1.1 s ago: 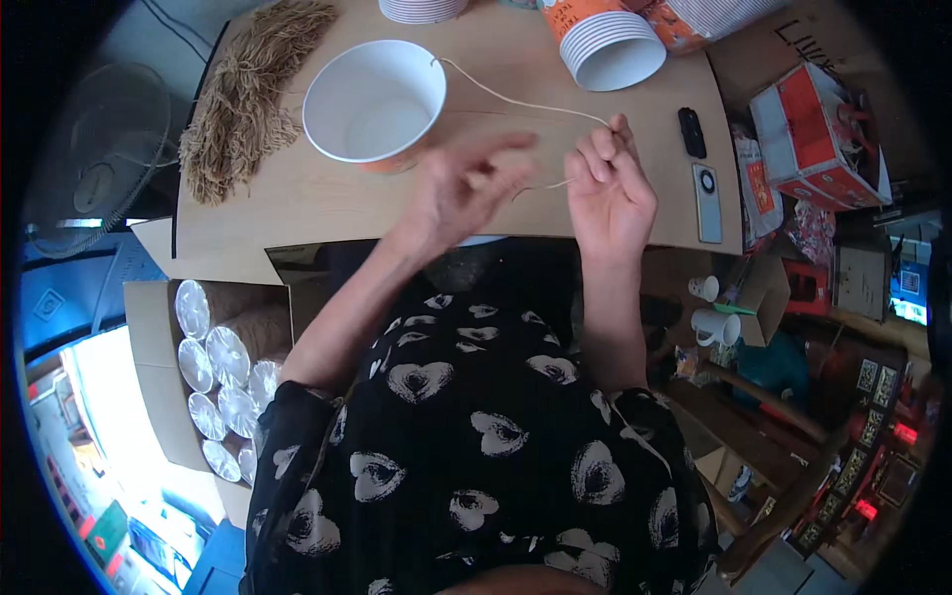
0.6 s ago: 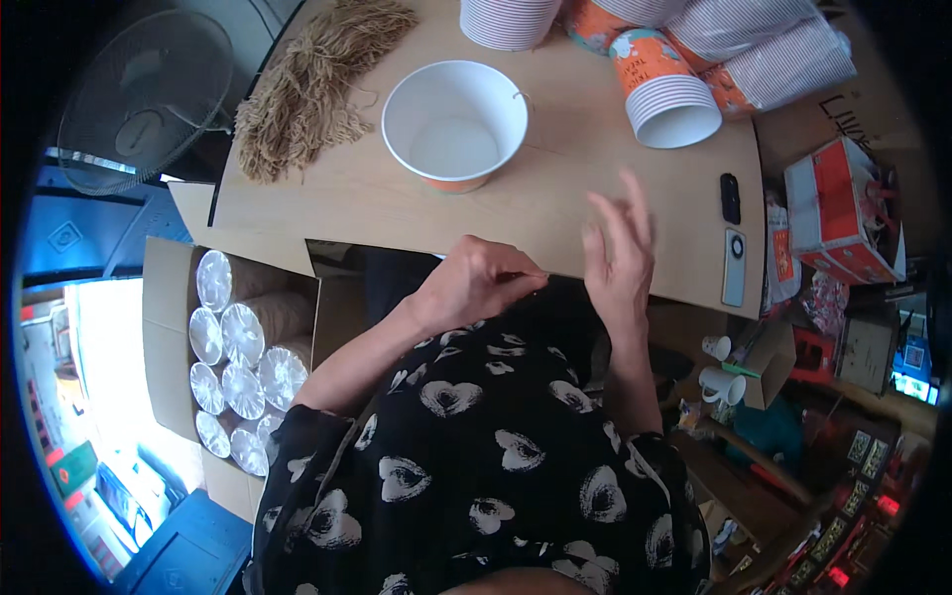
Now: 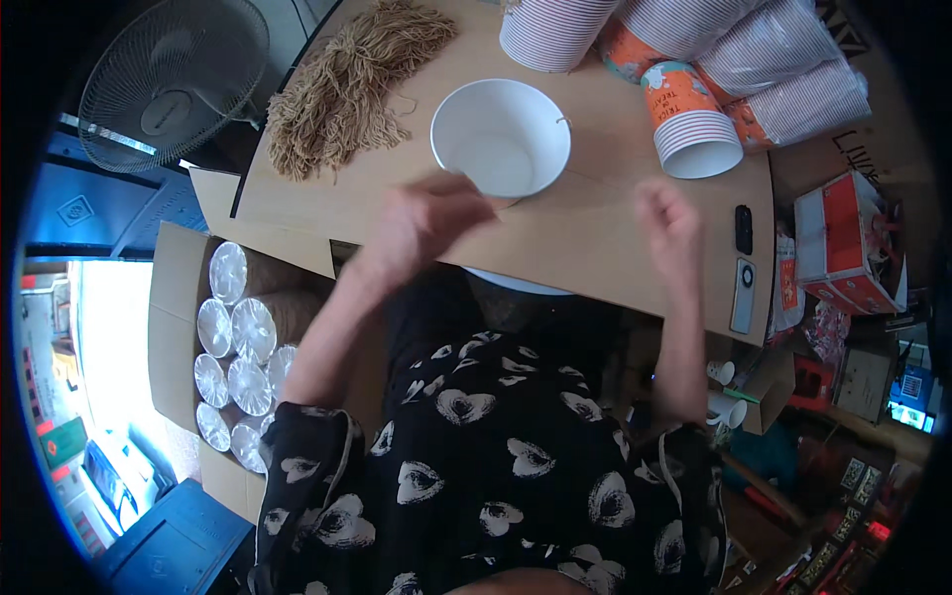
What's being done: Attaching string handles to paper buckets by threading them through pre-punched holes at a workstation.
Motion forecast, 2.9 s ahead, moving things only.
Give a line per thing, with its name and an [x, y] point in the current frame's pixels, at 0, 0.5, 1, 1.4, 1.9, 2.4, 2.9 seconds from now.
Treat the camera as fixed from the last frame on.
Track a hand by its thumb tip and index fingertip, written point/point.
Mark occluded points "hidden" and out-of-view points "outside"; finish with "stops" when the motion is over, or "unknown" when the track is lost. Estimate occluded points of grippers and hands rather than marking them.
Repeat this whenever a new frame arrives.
orange paper bucket with white interior: [500, 141] [479, 152] [478, 151] [481, 153] [497, 157] [521, 168] [515, 170]
tan string handle: [573, 216] [519, 121] [493, 152] [498, 159] [517, 206] [554, 200] [513, 192]
left hand: [478, 220]/[486, 212] [449, 153]/[455, 144] [465, 153]/[465, 146] [473, 160]/[473, 150] [499, 202]/[501, 192] [502, 195]/[502, 192] [517, 179]/[524, 194]
right hand: [637, 198]/[633, 201] [532, 134]/[535, 128] [504, 168]/[515, 168] [503, 171]/[517, 171] [533, 206]/[539, 198] [579, 195]/[564, 180] [554, 147]/[537, 125]

